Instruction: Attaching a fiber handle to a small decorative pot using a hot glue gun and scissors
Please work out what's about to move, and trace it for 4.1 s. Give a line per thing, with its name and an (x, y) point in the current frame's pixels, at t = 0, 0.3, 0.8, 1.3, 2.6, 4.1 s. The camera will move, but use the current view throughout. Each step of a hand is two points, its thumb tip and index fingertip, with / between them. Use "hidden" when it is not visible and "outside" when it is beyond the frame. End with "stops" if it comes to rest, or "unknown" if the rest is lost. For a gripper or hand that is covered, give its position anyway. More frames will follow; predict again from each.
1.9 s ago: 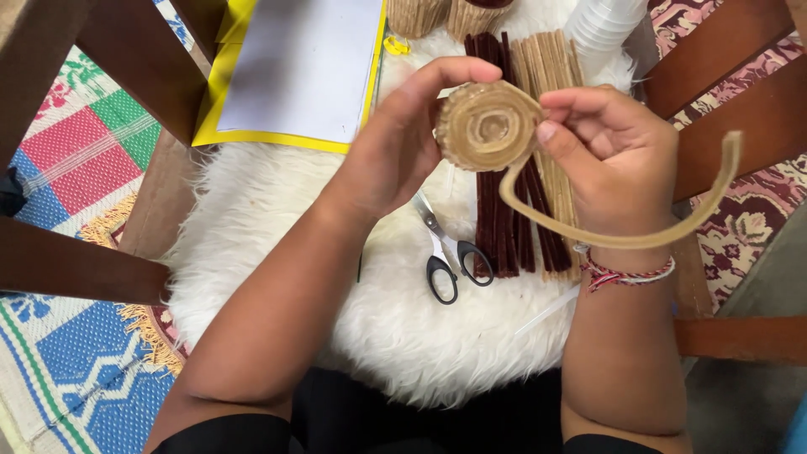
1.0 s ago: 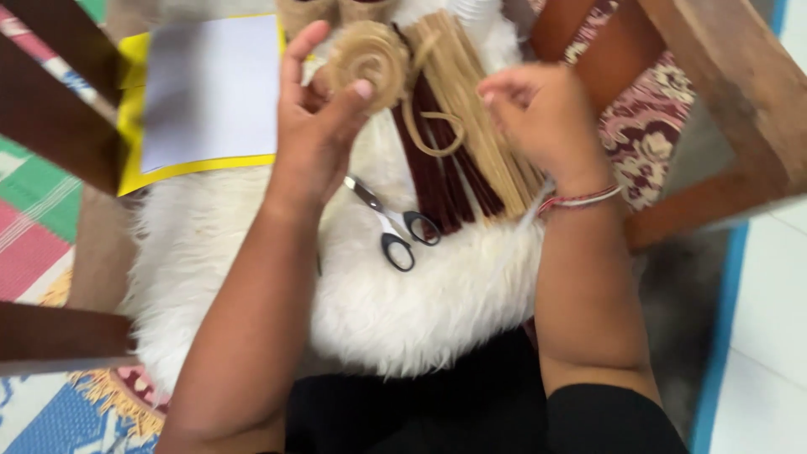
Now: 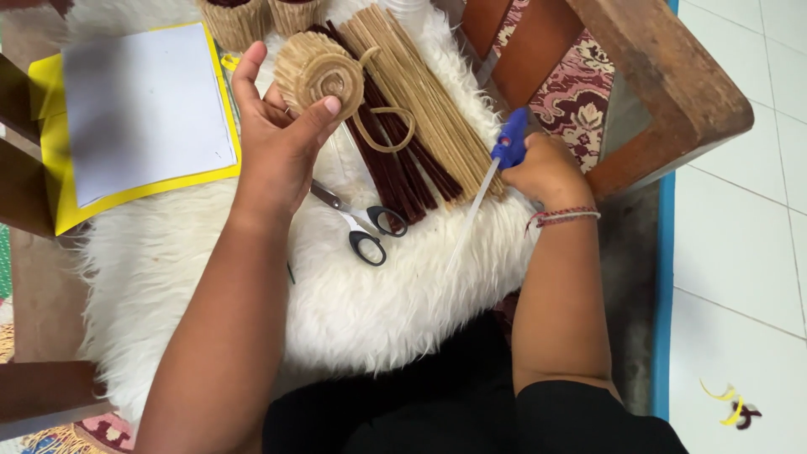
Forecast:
small tan fiber pot: (319, 78) (308, 68) (287, 56) (278, 56) (291, 64) (293, 66)
blue hot glue gun: (512, 139) (543, 93) outside (406, 19) (414, 21) (422, 21)
left hand: (332, 104)/(264, 48) (327, 97)/(260, 44) (321, 85)/(246, 21) (310, 85)/(244, 30) (316, 88)/(248, 31) (318, 89)/(250, 31)
right hand: (508, 173)/(518, 169) (508, 130)/(530, 110) outside (406, 26)/(393, 52) (410, 23)/(398, 42) (414, 25)/(413, 41)

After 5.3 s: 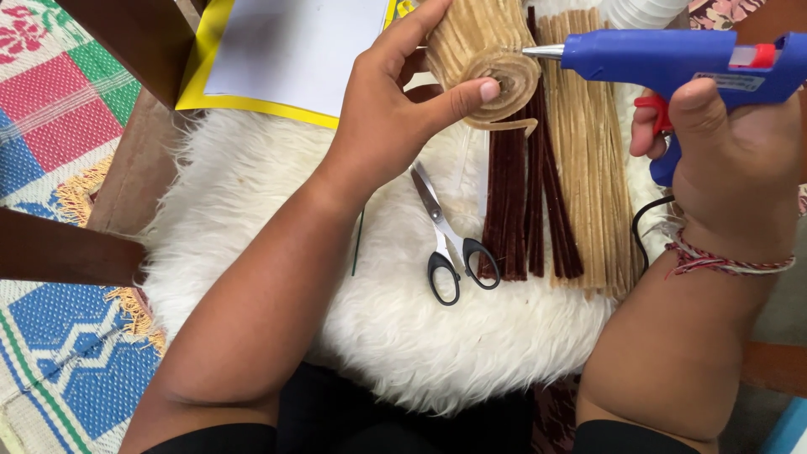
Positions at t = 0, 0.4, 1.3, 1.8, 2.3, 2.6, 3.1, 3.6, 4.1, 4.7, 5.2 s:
small tan fiber pot: (483, 55) (482, 53) (482, 49) (481, 46) (480, 42) (478, 42) (475, 41) (472, 38) (469, 38) stops
blue hot glue gun: (683, 67) (687, 65) (697, 63) (697, 65) (696, 66) (694, 66) (688, 71) (684, 74) (676, 79) (669, 82) (663, 85)
left hand: (492, 89)/outside (490, 82)/outside (479, 67)/outside (475, 59)/(469, 1) (467, 50)/outside (463, 48)/(465, 1) (456, 42)/(457, 2) (453, 38)/(449, 1) (449, 39)/(434, 16) (447, 38)/(429, 19) (449, 41)/(431, 22)
right hand: (693, 79)/(673, 88) (709, 94)/(662, 72) (721, 95)/(686, 67) (721, 100)/(677, 72) (721, 100)/(684, 73) (715, 105)/(672, 82) (706, 108)/(667, 91) (702, 110)/(671, 86) (693, 116)/(658, 100) (680, 122)/(656, 129) (675, 125)/(652, 127)

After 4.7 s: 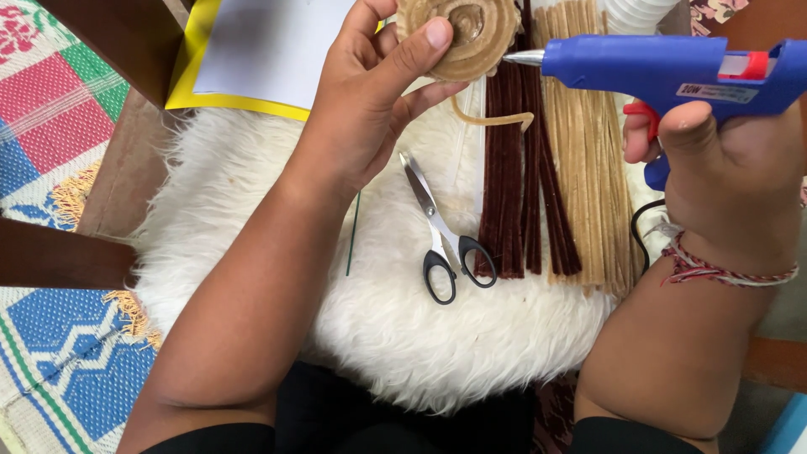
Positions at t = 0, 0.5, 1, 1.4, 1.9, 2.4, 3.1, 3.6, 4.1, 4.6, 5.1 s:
blue hot glue gun: (668, 73) (663, 76) (677, 70) (679, 64) (702, 46) (693, 41) (689, 51) (676, 65) (666, 69) (666, 70) (673, 69)
left hand: (437, 31)/(419, 12) (439, 34)/(422, 15) (440, 37)/(436, 22) (439, 37)/(452, 22) (417, 29)/(440, 38) (447, 88)/(458, 20) (442, 78)/(460, 16) (443, 70)/(456, 14) (452, 68)/(459, 22) stops
right hand: (680, 115)/(656, 122) (675, 118)/(652, 120) (694, 114)/(663, 95) (693, 107)/(672, 86) (742, 88)/(640, 109) (727, 72)/(646, 94) (709, 82)/(637, 60) (687, 105)/(627, 101) (664, 113)/(632, 95) (668, 116)/(637, 93) (675, 110)/(655, 113)

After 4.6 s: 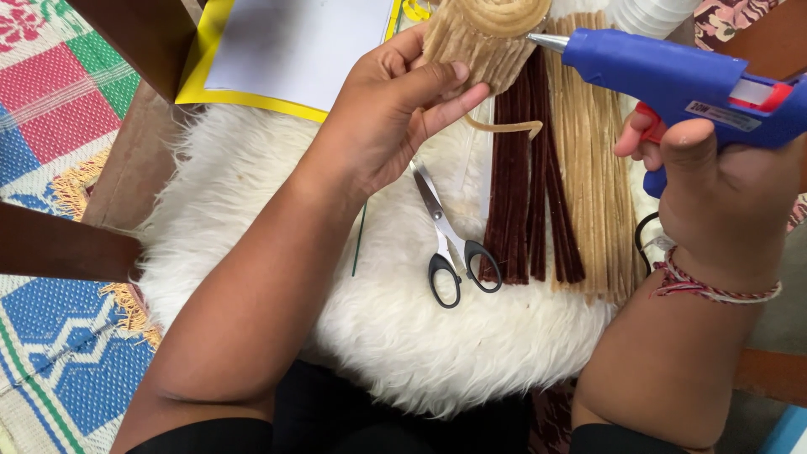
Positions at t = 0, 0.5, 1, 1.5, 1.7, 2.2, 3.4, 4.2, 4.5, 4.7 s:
small tan fiber pot: (487, 33) (488, 35) (490, 38) (492, 40) (494, 41) (494, 45) (494, 52) (498, 56) (494, 52) (493, 51)
blue hot glue gun: (678, 84) (684, 83) (669, 89) (671, 94) (666, 95) (663, 97) (662, 95) (672, 97) stops
left hand: (467, 71)/(475, 32) (466, 70)/(474, 29) (468, 72)/(475, 30) (473, 75)/(477, 28) (473, 75)/(475, 30) (472, 77)/(472, 33) (478, 85)/(472, 36) (485, 93)/(479, 35) (482, 92)/(471, 18) (483, 93)/(465, 18)
right hand: (680, 130)/(647, 105) (687, 124)/(663, 126) (669, 132)/(657, 159) (671, 139)/(660, 161) (665, 135)/(653, 128) (664, 136)/(648, 132) (659, 135)/(648, 129) (669, 137)/(650, 135) (665, 141)/(651, 134) (658, 142)/(650, 131)

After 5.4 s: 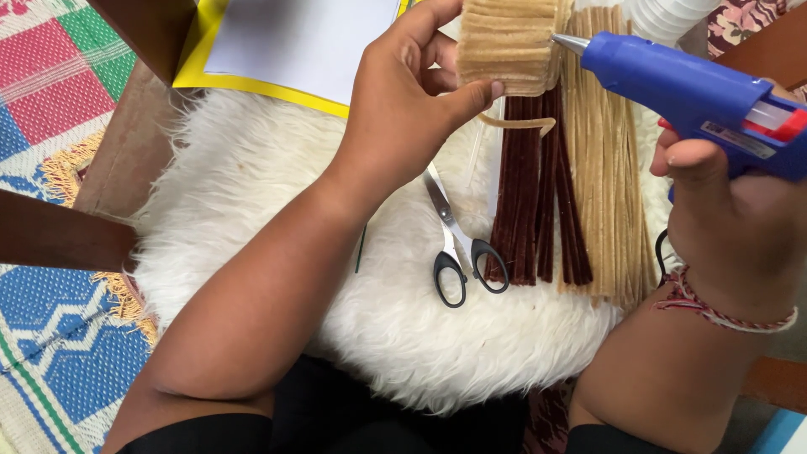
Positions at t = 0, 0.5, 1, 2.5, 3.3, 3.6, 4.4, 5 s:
small tan fiber pot: (513, 42) (508, 38) (504, 40) (517, 34) (516, 37) (532, 48) (538, 67) (533, 75)
blue hot glue gun: (697, 98) (694, 100) (679, 108) (688, 131) (719, 121) (689, 112) (781, 185) (716, 228)
left hand: (498, 90)/(479, 6) (497, 83)/(473, 1) (495, 78)/(485, 14) (479, 85)/(483, 7) (483, 82)/(487, 14) (484, 84)/(505, 49) (498, 108)/(505, 70) (496, 106)/(509, 75)
right hand: (685, 141)/(667, 148) (679, 148)/(666, 154) (656, 160)/(671, 138) (701, 185)/(663, 151) (739, 186)/(674, 132) (630, 171)/(629, 124) (744, 205)/(769, 209) (692, 246)/(748, 246)

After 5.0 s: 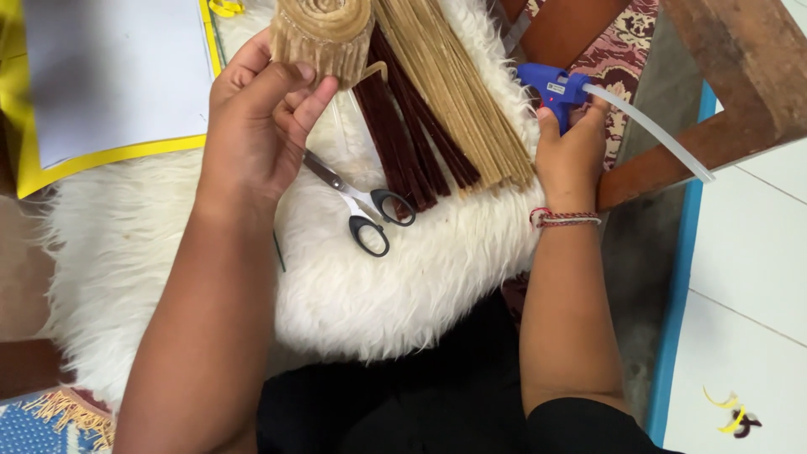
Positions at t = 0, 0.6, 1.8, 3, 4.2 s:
small tan fiber pot: (322, 33) (271, 19) (270, 3) (287, 45) (296, 69)
curved tan fiber strip: (372, 69) (372, 69) outside (506, 52) (424, 104)
left hand: (308, 73)/(304, 42) (265, 53)/(253, 29) (264, 61)/(249, 4) (257, 57)/(263, 38) (291, 61)/(301, 57)
right hand: (546, 111)/(582, 91) (459, 140)/(460, 100) outside outside (332, 24)/(328, 15)

